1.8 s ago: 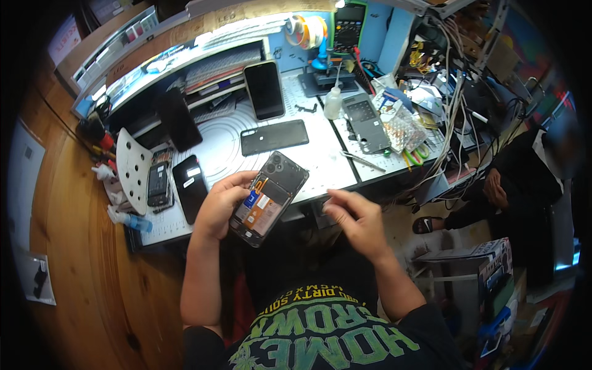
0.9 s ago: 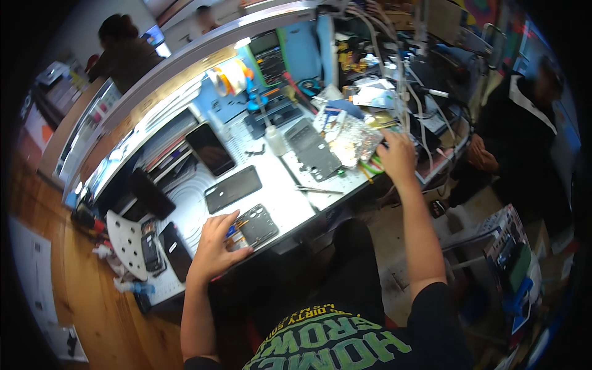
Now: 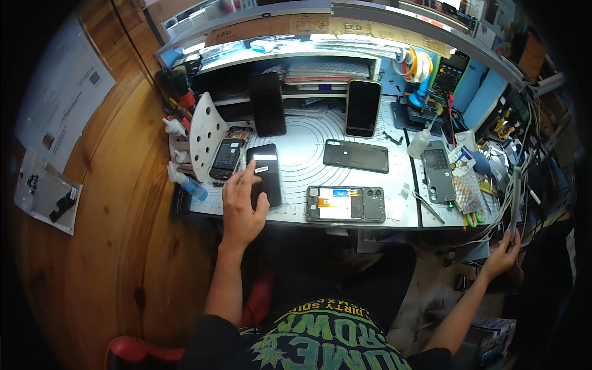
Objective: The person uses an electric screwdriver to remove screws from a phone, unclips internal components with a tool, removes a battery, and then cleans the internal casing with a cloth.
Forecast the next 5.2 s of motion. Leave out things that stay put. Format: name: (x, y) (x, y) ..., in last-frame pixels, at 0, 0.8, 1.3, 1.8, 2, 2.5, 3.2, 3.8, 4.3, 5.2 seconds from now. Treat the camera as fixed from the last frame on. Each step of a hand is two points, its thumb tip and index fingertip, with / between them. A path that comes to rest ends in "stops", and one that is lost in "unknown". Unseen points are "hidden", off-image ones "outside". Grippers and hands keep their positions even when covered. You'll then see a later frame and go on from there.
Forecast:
gray electric screwdriver: (515, 205) (349, 269) (409, 165) (401, 152) (398, 147) (397, 149) (391, 145) (385, 145) (387, 143) (391, 141)
left hand: (260, 196)/(251, 161) (347, 288)/(351, 269) (321, 255)/(327, 235) (309, 255)/(316, 240) (313, 256)/(321, 241) (312, 258)/(319, 244) (315, 250)/(324, 235) (360, 174)/(362, 168) (355, 187)/(358, 181) (358, 190)/(358, 184)
right hand: (509, 233)/(515, 230) (340, 298)/(339, 280) (415, 170)/(389, 156) unknown

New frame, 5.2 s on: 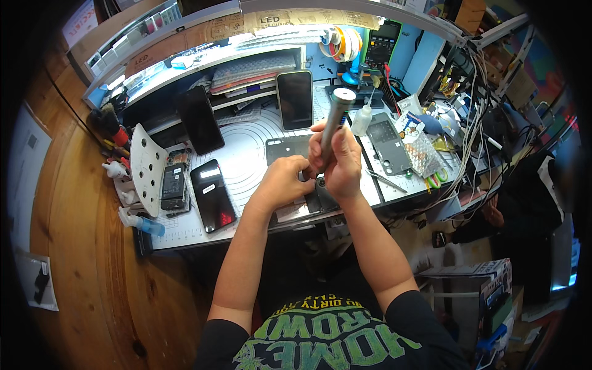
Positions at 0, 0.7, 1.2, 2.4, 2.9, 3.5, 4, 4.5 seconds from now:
gray electric screwdriver: (332, 127) (341, 128) (334, 129) (370, 130) (409, 129) (360, 131) (353, 129) (329, 128)
left hand: (311, 183)/(309, 176) (309, 180)/(311, 174) (309, 179)/(311, 172) (287, 166)/(285, 165) (297, 171)/(297, 162) (300, 172)/(302, 164) stops
right hand: (343, 131)/(314, 128) (352, 134)/(321, 127) (344, 133)/(315, 129) (377, 142)/(350, 123) (411, 141)/(390, 117) (366, 137)/(340, 123) (357, 136)/(334, 124) (333, 138)/(311, 131)

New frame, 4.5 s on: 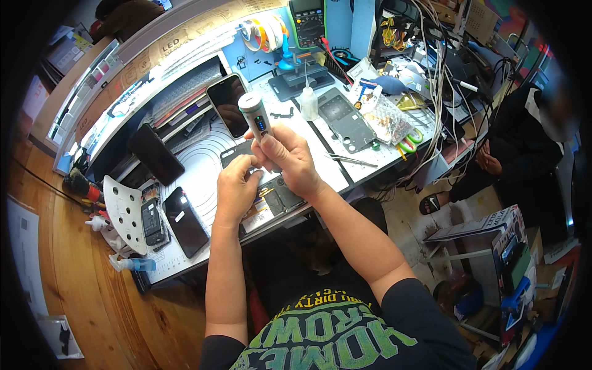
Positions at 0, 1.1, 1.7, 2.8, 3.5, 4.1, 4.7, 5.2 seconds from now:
gray electric screwdriver: (261, 128) (273, 123) (274, 120) (292, 117) (287, 115) (286, 119) (282, 117) (288, 115)
left hand: (261, 173)/(257, 165) (278, 176)/(275, 162) (280, 179)/(276, 163) (279, 172)/(270, 132) (261, 166)/(264, 132) (274, 168)/(275, 158) (285, 173)/(285, 164) (287, 173)/(289, 162)
right hand: (265, 137)/(247, 136) (279, 127)/(256, 130) (283, 123)/(257, 126) (299, 119)/(272, 118) (296, 119)/(268, 124) (295, 123)/(267, 125) (293, 121)/(264, 125) (299, 119)/(269, 121)

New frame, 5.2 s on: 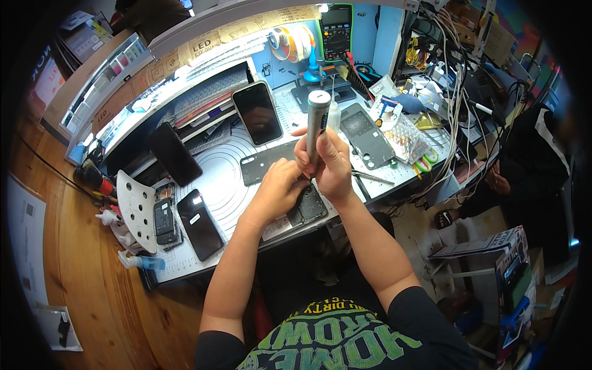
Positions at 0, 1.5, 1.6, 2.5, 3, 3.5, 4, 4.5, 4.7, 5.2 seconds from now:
gray electric screwdriver: (315, 129) (320, 143) (319, 144) (328, 142) (335, 139) (352, 144) (327, 140) (313, 142) (317, 143) (317, 139)
left hand: (306, 184)/(308, 173) (284, 175)/(283, 176) (284, 175)/(283, 176) (311, 198)/(313, 188) (312, 199)/(310, 188) (308, 186)/(303, 182) (281, 176)/(280, 170) (285, 179)/(285, 176) (286, 175)/(285, 173) (300, 191)/(301, 184)
right hand: (327, 134)/(295, 133) (328, 152)/(297, 147) (328, 152)/(297, 147) (339, 149)/(303, 144) (348, 146)/(309, 139) (371, 149)/(326, 131) (337, 148)/(301, 139) (321, 153)/(289, 147) (325, 150)/(293, 146) (329, 146)/(296, 141)

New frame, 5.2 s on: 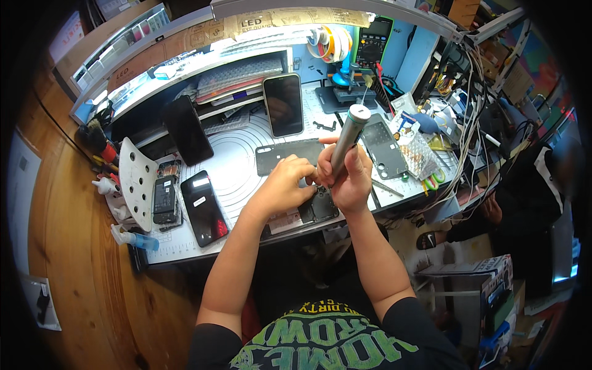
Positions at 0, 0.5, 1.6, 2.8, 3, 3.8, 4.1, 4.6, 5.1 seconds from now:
opened phone with exposed battery: (301, 210) (301, 214) (300, 214) (300, 215) (299, 216) (301, 219) (300, 221) (299, 222) (297, 210)
gray electric screwdriver: (345, 141) (342, 142) (382, 170) (364, 163) (362, 165) (363, 160) (367, 162) (390, 182) (381, 181)
left hand: (311, 189)/(314, 182) (315, 194)/(317, 185) (319, 194)/(317, 190) (319, 194)/(318, 190) (319, 192)/(318, 188) (325, 206)/(328, 198) (329, 209)/(333, 202) (330, 205)/(327, 199) (301, 171)/(301, 168)
right hand: (358, 149)/(321, 139) (355, 151)/(318, 140) (395, 181)/(354, 154) (373, 174)/(332, 158) (372, 176)/(331, 160) (372, 172)/(333, 156) (377, 172)/(337, 156) (404, 194)/(362, 164) (394, 192)/(347, 170)

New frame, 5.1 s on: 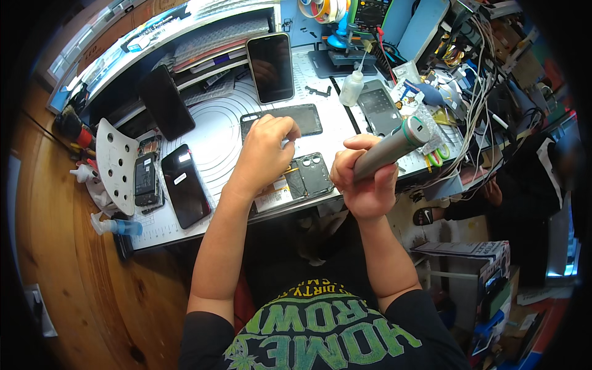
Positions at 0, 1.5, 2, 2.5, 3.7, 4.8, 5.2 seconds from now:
gray electric screwdriver: (384, 154) (371, 151) (403, 160) (322, 182) (341, 182) (342, 181) (350, 187)
left hand: (291, 141)/(292, 137) (289, 143)/(293, 138) (284, 128)/(287, 123) (294, 132)/(298, 125) stops
right hand: (399, 167)/(343, 139) (387, 167)/(329, 138) (358, 186)/(354, 152) (335, 193)/(333, 182) (338, 193)/(339, 181) stops

